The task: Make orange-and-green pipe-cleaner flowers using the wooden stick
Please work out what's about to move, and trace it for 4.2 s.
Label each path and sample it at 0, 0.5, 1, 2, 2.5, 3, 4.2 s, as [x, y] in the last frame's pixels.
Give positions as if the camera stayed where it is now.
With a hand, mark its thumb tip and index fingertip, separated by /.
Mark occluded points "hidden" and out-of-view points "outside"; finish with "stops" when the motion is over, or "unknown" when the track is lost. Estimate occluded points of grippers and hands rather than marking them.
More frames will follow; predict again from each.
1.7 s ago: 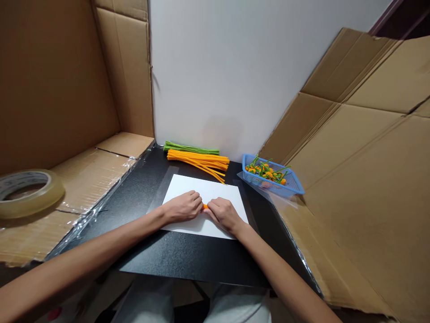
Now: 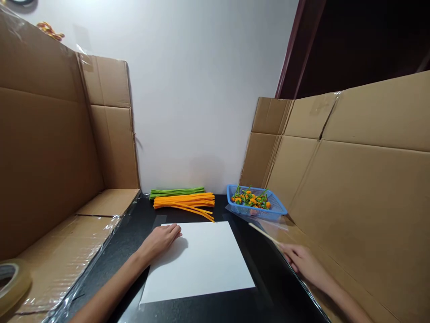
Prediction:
wooden stick: [267, 236] [311, 248] stops
green pipe cleaner: hidden hidden hidden [177, 174] [180, 182] [150, 170] [198, 235]
left hand: [180, 233]/[177, 237] [183, 237]/[179, 232] [184, 238]/[181, 236] [172, 211]/[175, 199] [165, 187]/[168, 187] [120, 175]/[122, 176] [175, 258]/[176, 265]
right hand: [275, 244]/[284, 263] [227, 214]/[229, 216] [174, 192]/[177, 187] [176, 175]/[178, 176] [180, 183]/[182, 186] [204, 190]/[204, 190] [223, 200]/[226, 205]

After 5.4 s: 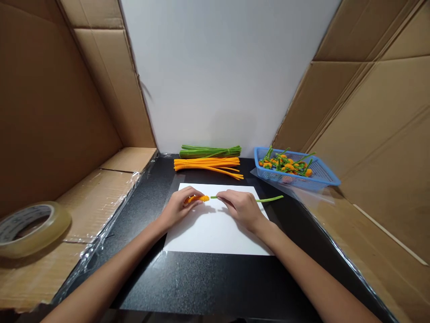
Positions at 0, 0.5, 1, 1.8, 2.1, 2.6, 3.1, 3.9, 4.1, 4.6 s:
coiled orange pipe cleaner: [197, 198] [203, 202] [202, 204] [206, 203] [204, 201] [204, 201] [208, 196] [176, 180] [177, 189] [199, 219]
green pipe cleaner: [247, 200] [248, 202] [237, 203] [241, 209] [233, 205] [227, 203] [225, 198] [202, 185] [203, 191] [215, 226]
left hand: [202, 201]/[204, 199] [204, 206]/[207, 203] [205, 207]/[208, 204] [201, 206]/[207, 204] [199, 204]/[205, 201] [199, 204]/[205, 201] [195, 201]/[199, 196] [164, 169]/[163, 172] [166, 168]/[167, 175] [203, 194]/[200, 197]
right hand: [221, 200]/[215, 200] [217, 205]/[215, 202] [219, 206]/[215, 207] [219, 205]/[215, 210] [219, 204]/[216, 203] [218, 204]/[216, 203] [223, 198]/[222, 200] [230, 194]/[233, 189] [236, 182]/[239, 181] [208, 206]/[208, 202]

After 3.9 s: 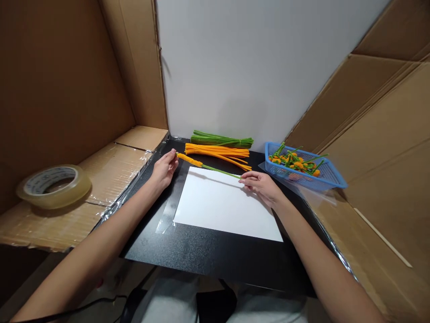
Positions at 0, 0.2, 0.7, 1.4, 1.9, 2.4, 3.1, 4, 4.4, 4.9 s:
coiled orange pipe cleaner: [189, 161] [190, 169] [211, 197] [217, 206] [210, 209] [208, 212] [207, 211] [224, 209] [226, 207] [219, 199]
green pipe cleaner: [213, 170] [214, 174] [224, 206] [228, 213] [223, 212] [222, 213] [223, 214] [230, 193] [229, 186] [233, 206]
left hand: [177, 149]/[176, 152] [181, 148]/[180, 155] [217, 176]/[212, 179] [220, 179]/[216, 183] [224, 183]/[222, 187] [212, 168]/[221, 184] [218, 188]/[213, 190] [227, 190]/[228, 189] [227, 198]/[220, 182] [223, 187]/[217, 185]
right hand: [240, 181]/[242, 177] [248, 170]/[250, 170] [220, 188]/[218, 185] [214, 197]/[217, 196] [230, 176]/[232, 178] [217, 193]/[226, 178] unknown

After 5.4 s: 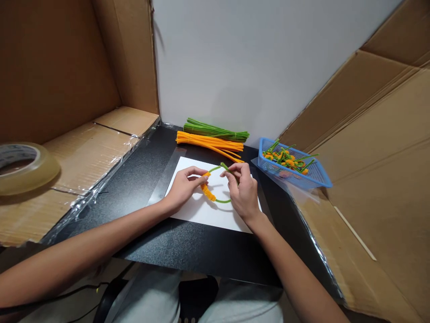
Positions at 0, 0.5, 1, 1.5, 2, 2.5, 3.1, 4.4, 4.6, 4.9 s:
coiled orange pipe cleaner: [206, 190] [205, 188] [206, 192] [205, 189] [205, 189] [206, 192] [207, 178] [203, 178] stops
green pipe cleaner: [222, 201] [223, 198] [222, 202] [222, 200] [220, 200] [222, 199] [219, 195] [215, 192] stops
right hand: [227, 173]/[223, 167] [228, 174]/[220, 174] [223, 176]/[218, 177] [226, 172]/[222, 173] [220, 176]/[220, 171] [224, 177]/[218, 179] [224, 174]/[222, 177] [229, 179]/[217, 175] [232, 177]/[218, 175] [228, 176]/[220, 171]

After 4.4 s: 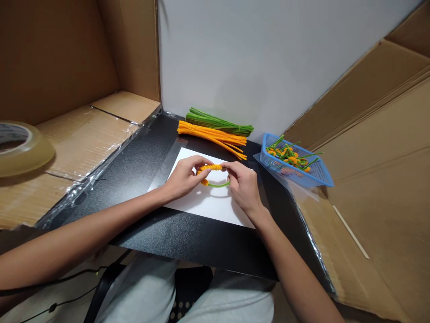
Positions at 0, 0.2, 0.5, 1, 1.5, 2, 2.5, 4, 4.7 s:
left hand: [212, 169]/[215, 167] [214, 171]/[217, 168] [213, 169]/[215, 167] [214, 172]/[214, 169] [214, 172]/[215, 169] [213, 172]/[213, 169] [210, 172]/[213, 169] [213, 175]/[212, 171] [214, 171]/[205, 169]
right hand: [232, 172]/[219, 168] [234, 171]/[220, 168] [231, 169]/[223, 164] [226, 170]/[220, 167] [232, 167]/[223, 166] [232, 167]/[222, 167] [233, 168]/[224, 167] [225, 168]/[220, 169] [222, 167]/[222, 169]

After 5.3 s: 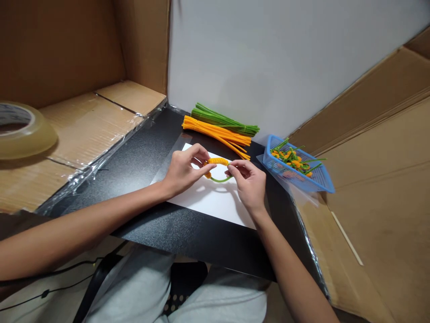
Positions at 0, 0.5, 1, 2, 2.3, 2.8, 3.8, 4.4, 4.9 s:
green pipe cleaner: [219, 180] [219, 183] [221, 181] [212, 153] [215, 161] [219, 165] [217, 170] [218, 164] [190, 182]
left hand: [218, 167]/[208, 162] [220, 170]/[213, 160] [216, 160]/[210, 165] [185, 142]/[185, 140] [204, 163]/[201, 161] [203, 161]/[206, 160] [195, 164]/[194, 171] [214, 166]/[215, 158] [218, 166]/[219, 166]
right hand: [229, 165]/[229, 166] [227, 167]/[225, 167] [232, 163]/[231, 163] [235, 170]/[231, 174] [229, 169]/[226, 173] [225, 165]/[217, 170] [227, 175]/[219, 176] [222, 169]/[215, 166] [224, 169]/[218, 168]

